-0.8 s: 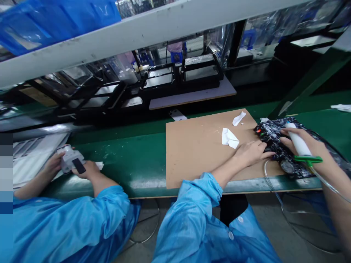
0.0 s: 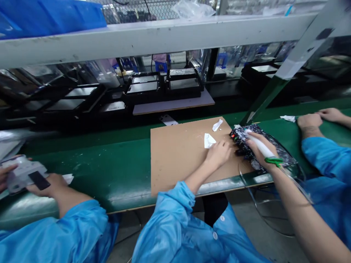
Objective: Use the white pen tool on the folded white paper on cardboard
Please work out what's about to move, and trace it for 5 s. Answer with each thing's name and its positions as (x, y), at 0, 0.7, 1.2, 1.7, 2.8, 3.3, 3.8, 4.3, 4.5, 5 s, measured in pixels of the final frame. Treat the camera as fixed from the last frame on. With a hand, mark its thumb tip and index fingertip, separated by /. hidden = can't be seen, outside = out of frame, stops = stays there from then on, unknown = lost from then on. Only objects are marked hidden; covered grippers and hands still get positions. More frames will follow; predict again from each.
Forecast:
white syringe pen tool with green cap: (264, 150) (237, 155) (239, 153) (238, 154) (235, 157) (238, 158) (237, 159) (228, 166) (232, 166) (236, 166)
left hand: (230, 148)/(227, 147) (206, 159)/(204, 149) (200, 155)/(202, 149) (189, 142)/(189, 140) (207, 158)/(210, 156) (206, 158)/(210, 155) (206, 158)/(210, 155) (200, 148)/(202, 141) (194, 125)/(198, 121) (207, 118)/(211, 116)
right hand: (247, 141)/(248, 134) (218, 147)/(220, 147) (221, 144)/(224, 148) (219, 145)/(223, 149) (217, 149)/(220, 152) (218, 150)/(221, 153) (218, 152)/(220, 154) (215, 156)/(214, 152) (218, 153)/(217, 149) (220, 152)/(219, 148)

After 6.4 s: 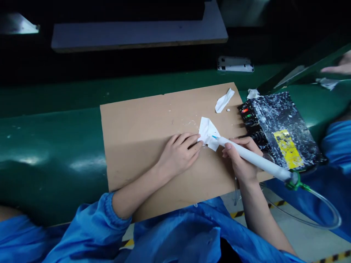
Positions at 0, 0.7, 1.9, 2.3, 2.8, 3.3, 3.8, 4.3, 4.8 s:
white syringe pen tool with green cap: (256, 160) (264, 161) (246, 162) (247, 162) (247, 162) (248, 161) (273, 172) (287, 152) (279, 147)
left hand: (197, 149)/(203, 145) (197, 149)/(203, 146) (197, 147)/(199, 146) (197, 147)/(200, 146) (197, 147)/(200, 146) (197, 148)/(200, 146) (194, 145)/(200, 137) (248, 141)/(241, 132) (252, 136)/(238, 133)
right hand: (226, 143)/(231, 144) (236, 143)/(240, 144) (217, 148)/(222, 146) (218, 147)/(224, 145) (217, 149)/(223, 147) (217, 148)/(224, 147) (247, 149)/(255, 138) (267, 135)/(273, 121) (262, 133)/(267, 119)

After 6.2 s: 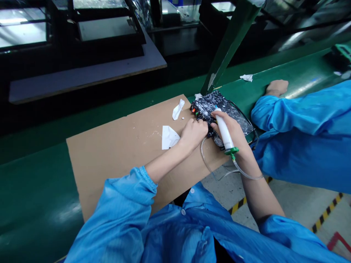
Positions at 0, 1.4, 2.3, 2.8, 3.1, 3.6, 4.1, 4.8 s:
white syringe pen tool with green cap: (225, 132) (202, 154) stops
left hand: (203, 130)/(201, 129) (162, 159)/(166, 151) stops
right hand: (210, 124)/(210, 114) (177, 149)/(181, 148) stops

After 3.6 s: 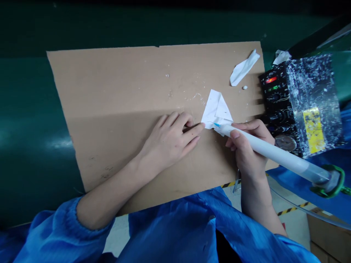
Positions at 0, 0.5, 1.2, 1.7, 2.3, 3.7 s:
white syringe pen tool with green cap: (276, 154) (277, 154) (277, 154) (278, 154) (276, 154) (255, 149)
left hand: (195, 136)/(202, 127) (195, 136)/(202, 127) (195, 136)/(202, 128) (195, 136)/(201, 128) (195, 136)/(201, 129) (184, 129)/(188, 117)

